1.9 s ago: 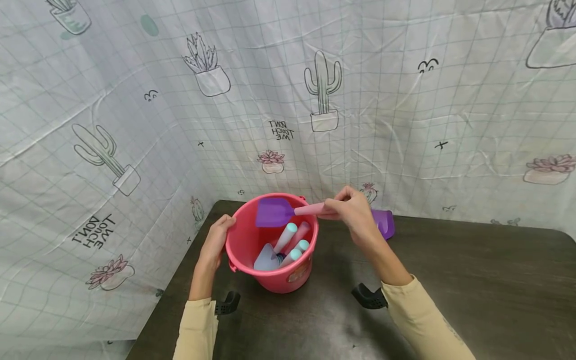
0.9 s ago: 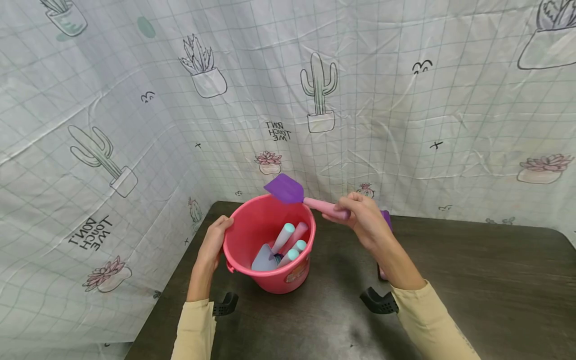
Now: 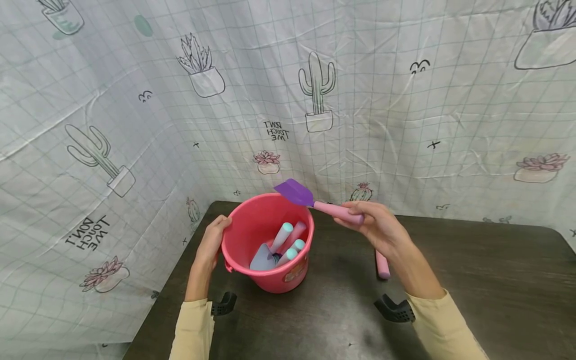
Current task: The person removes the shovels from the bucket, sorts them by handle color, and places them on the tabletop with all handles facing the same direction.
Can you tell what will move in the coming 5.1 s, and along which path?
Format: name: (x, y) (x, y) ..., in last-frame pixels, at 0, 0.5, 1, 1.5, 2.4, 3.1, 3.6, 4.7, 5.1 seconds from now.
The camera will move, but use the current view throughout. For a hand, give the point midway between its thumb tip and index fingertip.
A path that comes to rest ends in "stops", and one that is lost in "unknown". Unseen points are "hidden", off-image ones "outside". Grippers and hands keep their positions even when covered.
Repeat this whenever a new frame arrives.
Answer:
purple toy shovel with pink handle: (315, 205) (324, 203) (332, 201) (341, 201) (364, 202) (380, 210) (395, 213) (415, 231) (415, 236)
right hand: (357, 206) (359, 208) (357, 211) (361, 211) (379, 214) (398, 220) (411, 224) (428, 243) (429, 247)

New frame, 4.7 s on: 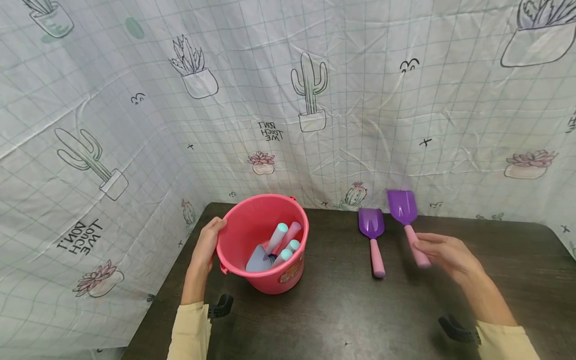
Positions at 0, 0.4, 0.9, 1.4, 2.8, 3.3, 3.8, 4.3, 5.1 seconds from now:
purple toy shovel with pink handle: (409, 228) (407, 238) (409, 241) (411, 241) (405, 236) stops
right hand: (422, 240) (423, 244) (423, 249) (422, 249) (427, 241) (423, 235) (419, 233) (415, 230) (406, 226)

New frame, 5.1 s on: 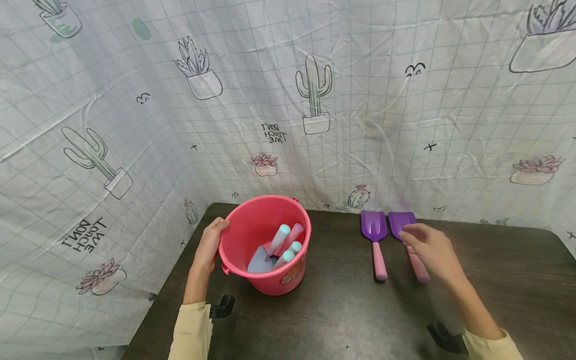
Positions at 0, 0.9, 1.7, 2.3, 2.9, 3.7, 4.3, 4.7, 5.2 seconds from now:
right hand: (409, 230) (398, 227) (392, 227) (391, 227) (384, 225) (364, 227) (349, 231) (340, 235) (333, 234)

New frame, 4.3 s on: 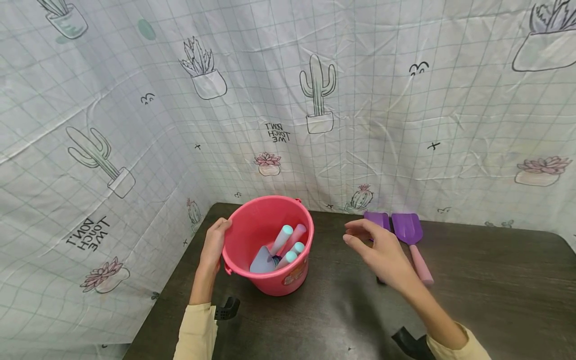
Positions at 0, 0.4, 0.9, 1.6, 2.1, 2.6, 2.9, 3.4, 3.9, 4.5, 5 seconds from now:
right hand: (353, 231) (344, 234) (337, 234) (328, 232) (320, 227) (314, 223) (313, 223) (303, 219) (297, 218) (290, 217) (286, 221)

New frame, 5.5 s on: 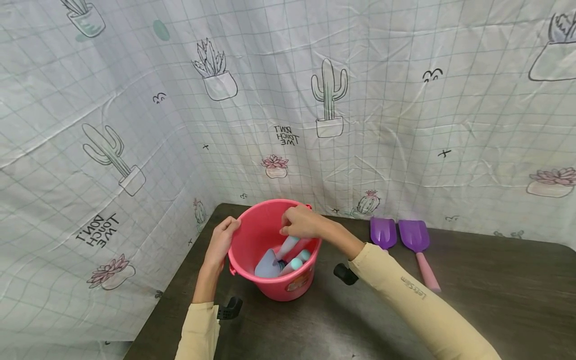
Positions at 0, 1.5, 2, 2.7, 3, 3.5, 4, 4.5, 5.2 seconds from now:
purple toy shovel with pink handle: (298, 247) hidden hidden (301, 246) (300, 248) (293, 248) (296, 249) (301, 245) (312, 232)
right hand: (292, 233) (306, 241) (306, 247) (306, 251) (304, 249) (298, 244) (303, 240) (318, 229) (331, 218)

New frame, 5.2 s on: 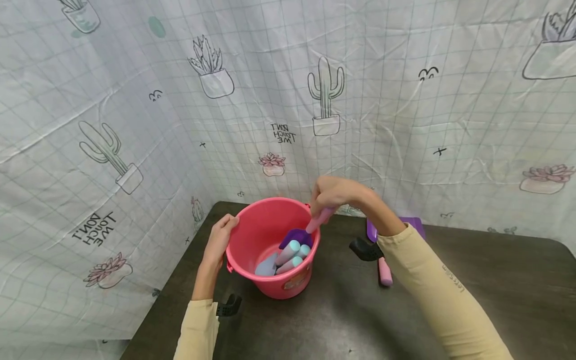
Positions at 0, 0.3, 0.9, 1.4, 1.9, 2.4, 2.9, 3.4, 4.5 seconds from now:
purple toy shovel with pink handle: (309, 230) (309, 224) (311, 212) (305, 212) (305, 207) (307, 195) (313, 187) (318, 194) (338, 209)
right hand: (328, 216) (326, 212) (335, 200) (330, 198) (331, 194) (338, 187) (344, 186) (342, 203) (354, 221)

